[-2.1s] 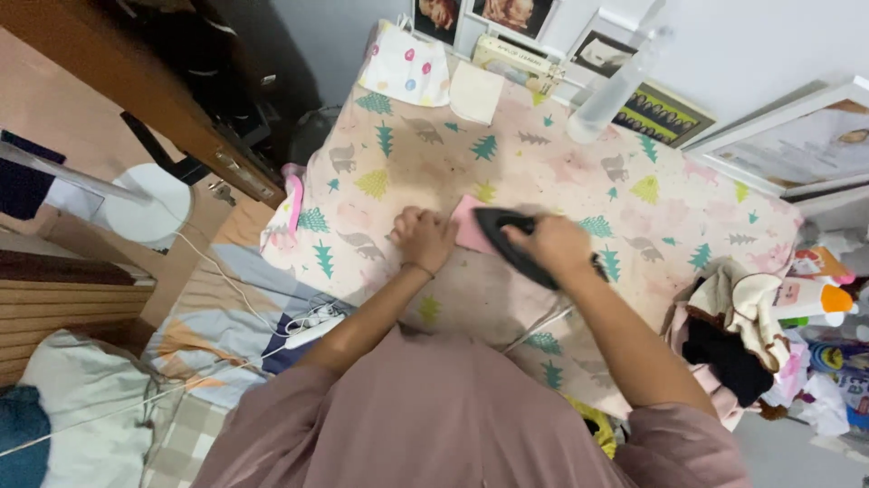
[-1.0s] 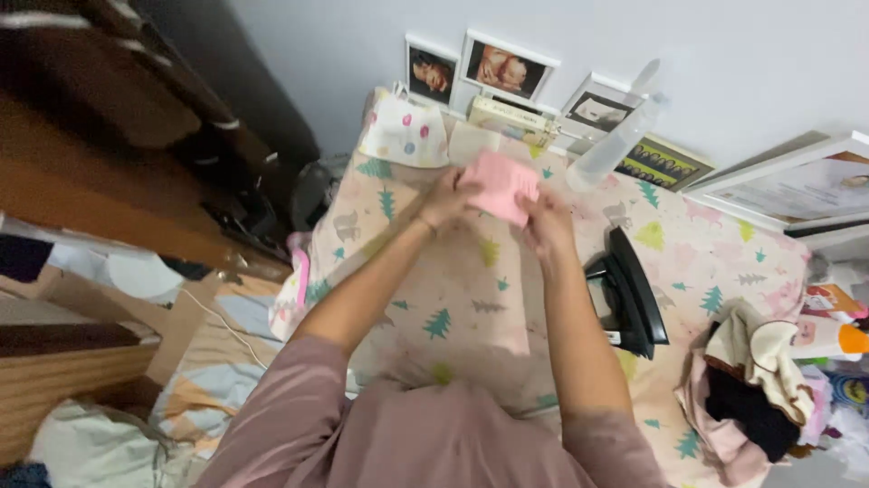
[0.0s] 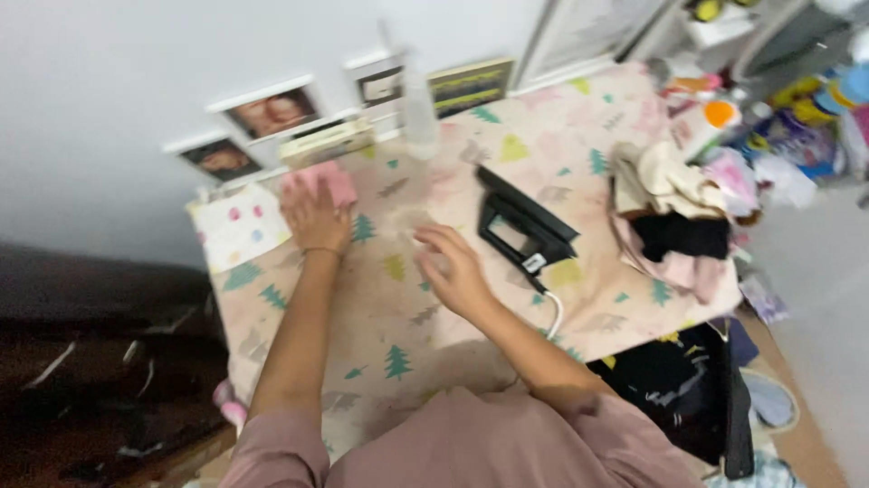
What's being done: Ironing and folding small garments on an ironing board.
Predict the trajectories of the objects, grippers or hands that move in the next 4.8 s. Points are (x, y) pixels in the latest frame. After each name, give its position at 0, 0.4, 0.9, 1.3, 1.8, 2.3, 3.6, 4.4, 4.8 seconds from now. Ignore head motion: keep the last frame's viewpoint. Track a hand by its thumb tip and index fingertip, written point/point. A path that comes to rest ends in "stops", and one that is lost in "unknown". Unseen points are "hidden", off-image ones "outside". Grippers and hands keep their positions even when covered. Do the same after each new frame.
cream garment with brown trim: (663, 182) (667, 179) (704, 93) (622, 122) stops
small black leggings: hidden hidden hidden hidden hidden hidden (632, 336) (697, 423) (567, 374)
left hand: (343, 201)/(314, 172) (379, 205)/(346, 178) (569, 225)/(559, 194) (611, 319)/(611, 300) (692, 309)/(702, 274) (705, 316)/(724, 282) (708, 329)/(724, 285) (683, 442)/(662, 429) (515, 390)/(500, 399)
right hand: (423, 250)/(426, 228) (712, 183)/(732, 174) (802, 66)/(808, 59) (763, 284)/(766, 286) (600, 395)/(598, 394) (609, 413)/(614, 413) (634, 353)/(640, 355) (725, 415)/(703, 388) (614, 339)/(590, 319)

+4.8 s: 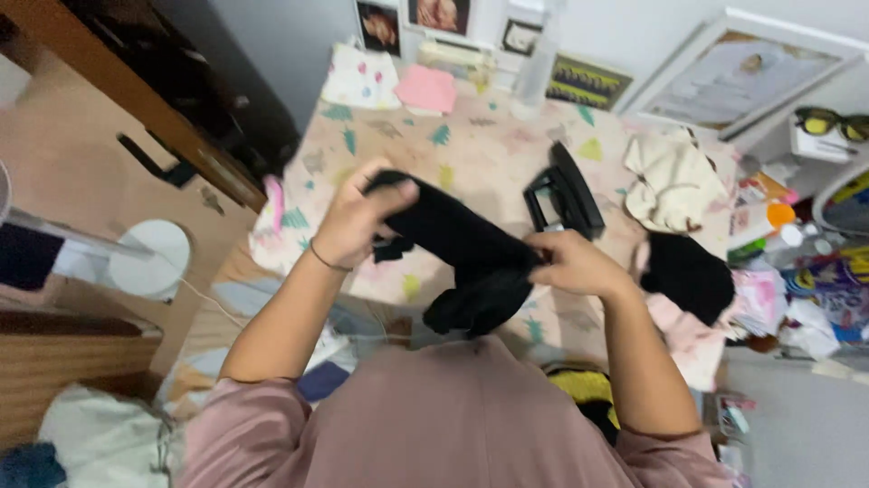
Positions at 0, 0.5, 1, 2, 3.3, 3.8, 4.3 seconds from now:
black clothes iron: (565, 198) (565, 198) (565, 198) (565, 198) (614, 148) (605, 139) (605, 139)
small black leggings: (470, 255) (415, 187) (420, 205) outside (375, 171) (388, 174) (375, 176)
left hand: (419, 202)/(405, 205) (351, 217)/(348, 201) (410, 187)/(410, 168) outside (339, 206)/(334, 192) (341, 206)/(333, 184) (311, 175)/(301, 132)
right hand: (528, 278)/(521, 254) (443, 216)/(434, 215) (441, 209)/(441, 192) (546, 31)/outside (574, 175)/(585, 165) (514, 145)/(531, 142) (574, 206)/(572, 202)

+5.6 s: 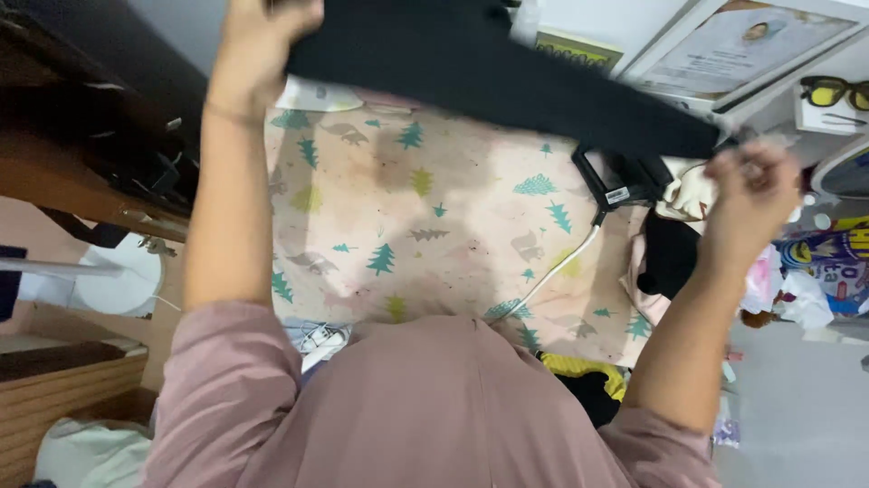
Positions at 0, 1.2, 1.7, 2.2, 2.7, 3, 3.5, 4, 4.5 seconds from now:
small black leggings: (455, 61) (382, 179) (384, 177) (384, 176) (381, 173) (373, 176) (362, 179) (375, 170) (384, 106)
right hand: (712, 167)/(730, 160) (539, 268)/(542, 267) (546, 245)/(546, 246) (552, 246)/(542, 248) (539, 245)/(546, 252) (540, 247)/(541, 257) (532, 248)/(533, 252) (566, 228)/(567, 233) (611, 172)/(621, 182)

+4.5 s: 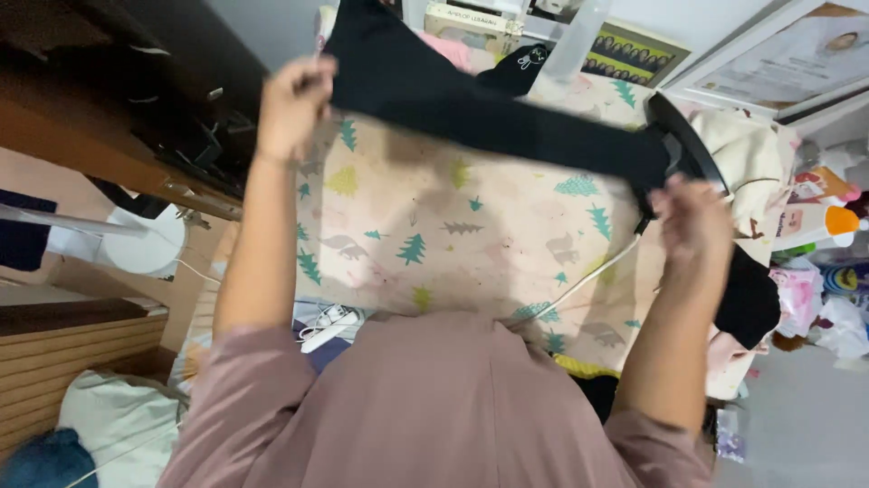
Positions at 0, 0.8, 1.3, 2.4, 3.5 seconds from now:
small black leggings: (441, 98) (420, 167) (423, 166) (417, 159) (417, 159)
left hand: (332, 88)/(333, 72) (347, 209)/(343, 185) (576, 230)/(578, 220) (394, 178)/(373, 147) (472, 219)/(464, 183)
right hand: (673, 183)/(683, 194) (583, 246)/(596, 249) (583, 254)/(606, 244) (531, 234)/(557, 209) (519, 234)/(547, 209)

